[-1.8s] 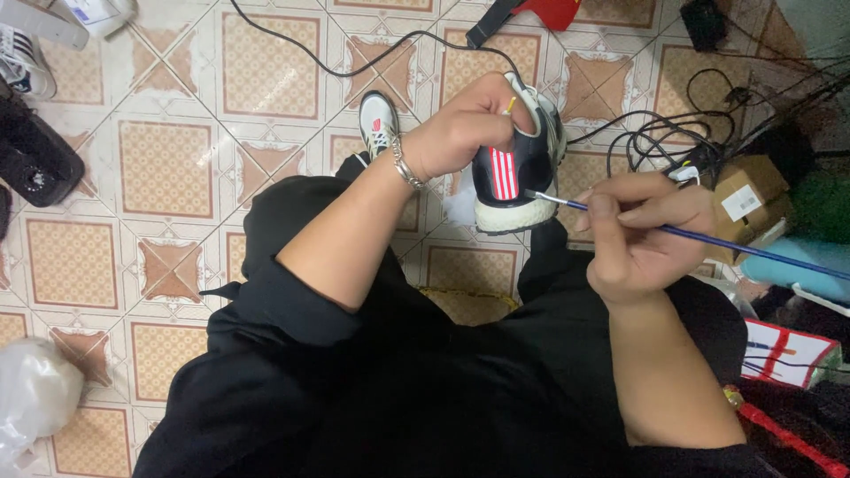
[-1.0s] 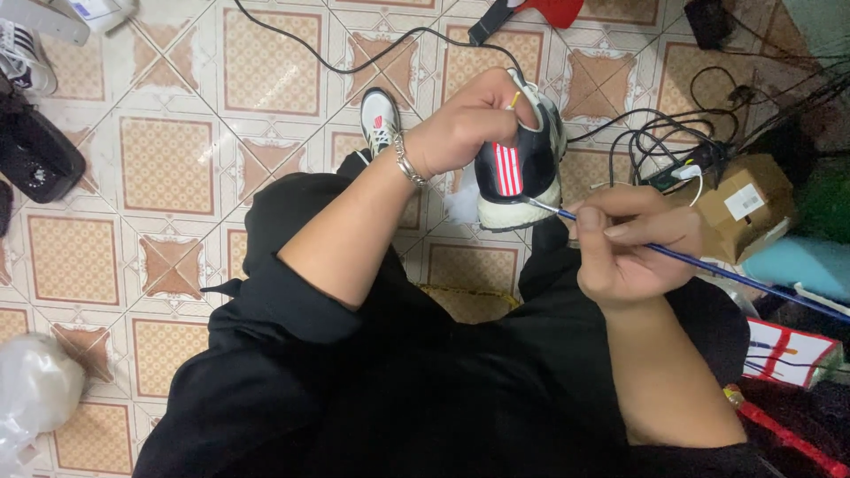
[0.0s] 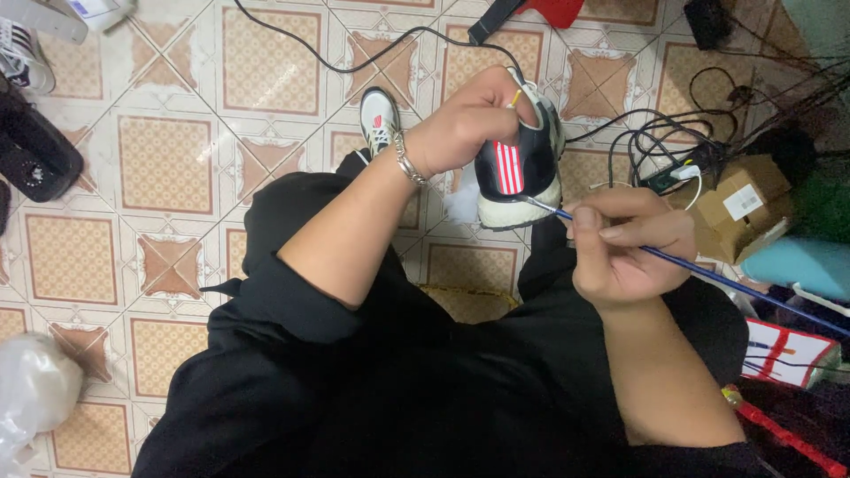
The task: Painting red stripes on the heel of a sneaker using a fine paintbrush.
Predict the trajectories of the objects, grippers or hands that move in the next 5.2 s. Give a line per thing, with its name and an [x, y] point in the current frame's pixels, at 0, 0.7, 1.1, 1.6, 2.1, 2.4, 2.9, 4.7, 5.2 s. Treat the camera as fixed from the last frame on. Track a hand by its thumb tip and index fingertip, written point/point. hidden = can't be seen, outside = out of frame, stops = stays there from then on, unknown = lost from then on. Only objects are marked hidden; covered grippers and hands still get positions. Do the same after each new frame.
black and white sneaker: [523, 151] [547, 143] [569, 122] [580, 120] [578, 126] [558, 123] [549, 109] [267, 120] [214, 170]
fine blue paintbrush: [684, 263] [699, 236] [717, 237] [712, 237] [730, 232] [773, 227] [771, 210] [706, 135] [723, 171]
left hand: [510, 129]/[525, 148] [504, 145]/[488, 143] [491, 159]/[503, 165] [494, 165]/[503, 174] [488, 169]/[499, 175] [513, 109]/[525, 129] [509, 52]/[521, 58] [237, 70]/[248, 76] [291, 173]/[286, 167]
right hand: [584, 210]/[629, 225] [617, 200]/[662, 215] [648, 194]/[687, 215] [626, 191]/[674, 212] [649, 183]/[686, 206] [753, 170]/[777, 203] [706, 145]/[744, 166] [724, 150]/[705, 151] unknown

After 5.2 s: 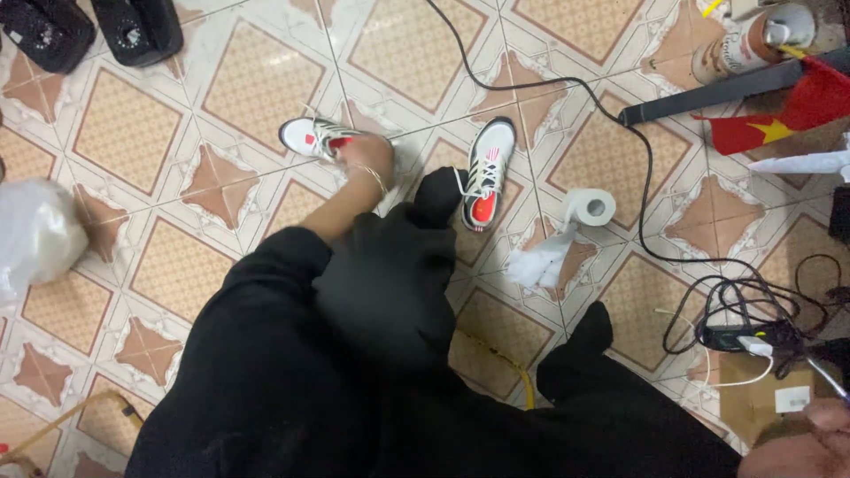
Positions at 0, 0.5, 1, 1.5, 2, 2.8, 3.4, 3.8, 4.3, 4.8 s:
black and white sneaker: [325, 139] [386, 187] stops
black and white sneaker: [487, 174] [483, 180] [498, 153] [830, 340] [765, 396] [776, 410] [828, 391] [805, 374] [793, 358] [786, 359]
fine blue paintbrush: [823, 378] [824, 422] [844, 416] outside outside outside outside outside outside outside
left hand: [384, 166]/[381, 158] [472, 244]/[469, 210] [470, 193]/[483, 166] [608, 234]/[624, 227] [595, 256]/[585, 260] [614, 249]/[582, 269] [660, 252]/[612, 267] [659, 256]/[619, 268] [666, 259]/[623, 275] [665, 267]/[635, 279]

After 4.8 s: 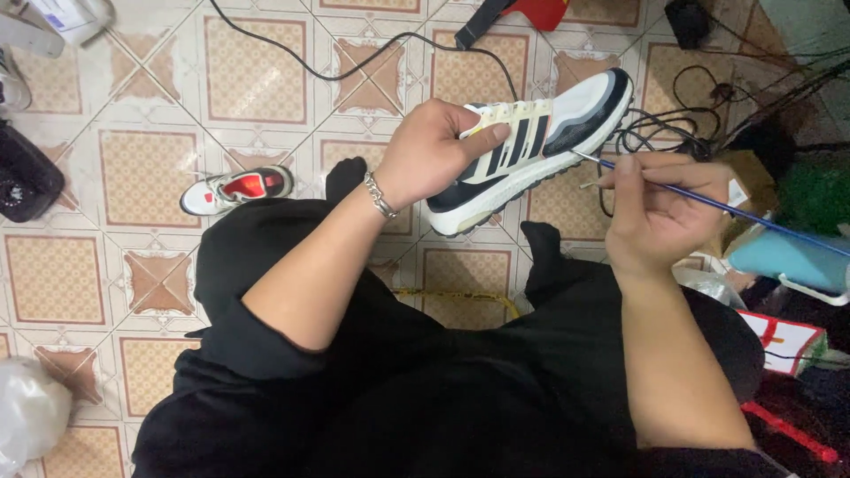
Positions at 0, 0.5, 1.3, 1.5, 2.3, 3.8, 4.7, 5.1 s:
left hand: [497, 134]/[488, 159] [497, 137]/[490, 158] [496, 136]/[491, 157] [496, 136]/[489, 159] [495, 136]/[486, 160] [497, 140]/[476, 170] stops
right hand: [629, 164]/[664, 175] [637, 155]/[669, 171] [609, 166]/[642, 179] [610, 163]/[641, 178] [608, 169]/[640, 181] [608, 165]/[638, 179] [612, 164]/[642, 177] [618, 159]/[646, 173]

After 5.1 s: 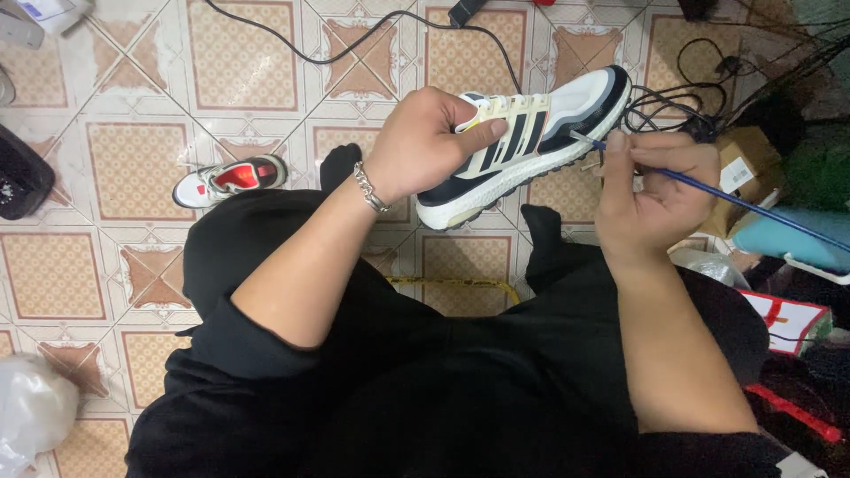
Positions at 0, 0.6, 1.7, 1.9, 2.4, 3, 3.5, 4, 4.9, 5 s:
fine blue paintbrush: [716, 191] [710, 196] [719, 191] [722, 187] [726, 186] [730, 188] [728, 196] [738, 187] stops
right hand: [619, 141]/[647, 155] [609, 150]/[641, 163] [622, 140]/[652, 155] [627, 135]/[658, 150] [639, 135]/[669, 150] [643, 141]/[673, 155] [629, 149]/[662, 162] [647, 143]/[678, 156] stops

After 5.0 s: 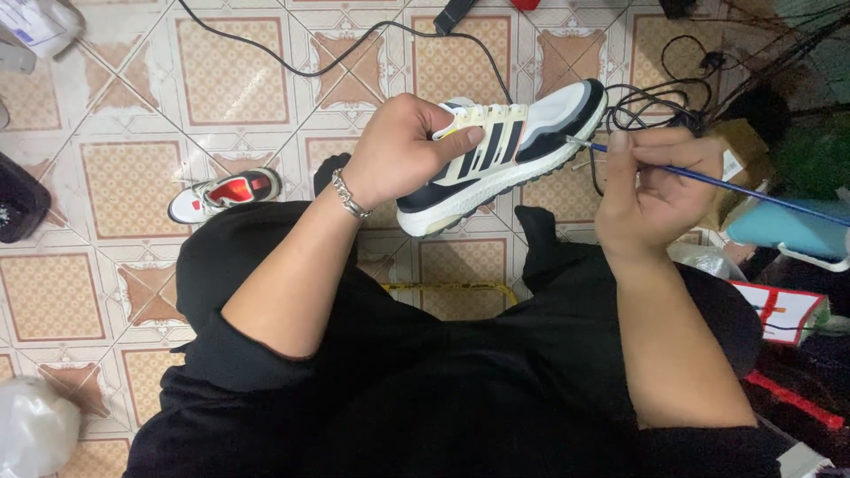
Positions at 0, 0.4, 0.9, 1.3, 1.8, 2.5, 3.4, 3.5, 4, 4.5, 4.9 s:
right hand: [621, 140]/[652, 154] [626, 138]/[656, 151] [638, 132]/[668, 149] [638, 137]/[667, 152] [645, 132]/[674, 148] [640, 134]/[669, 152] [630, 137]/[660, 152] [634, 135]/[663, 152] [635, 138]/[663, 155] [620, 146]/[651, 159] [622, 144]/[653, 159]

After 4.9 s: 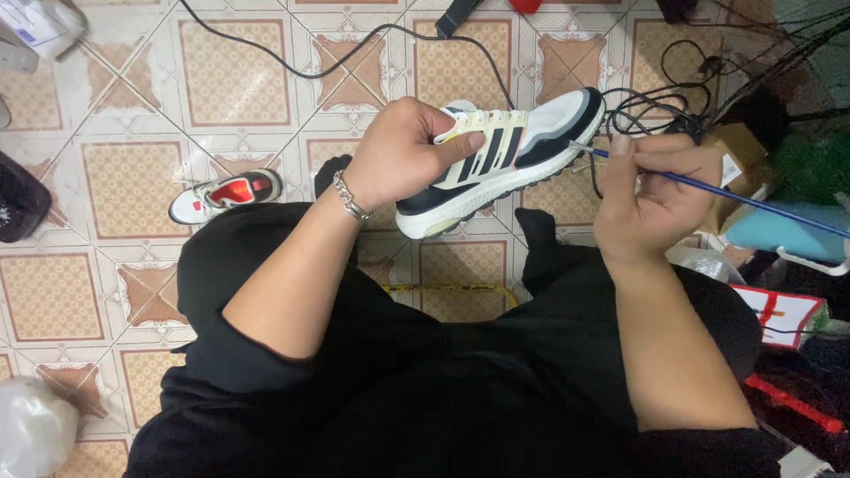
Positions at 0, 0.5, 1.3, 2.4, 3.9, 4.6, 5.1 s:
fine blue paintbrush: [715, 190] [701, 205] [707, 202] [693, 205] [737, 169] stops
right hand: [622, 145]/[653, 160] [597, 154]/[630, 168] [605, 148]/[637, 164] [587, 159]/[620, 169] [655, 130]/[688, 145] stops

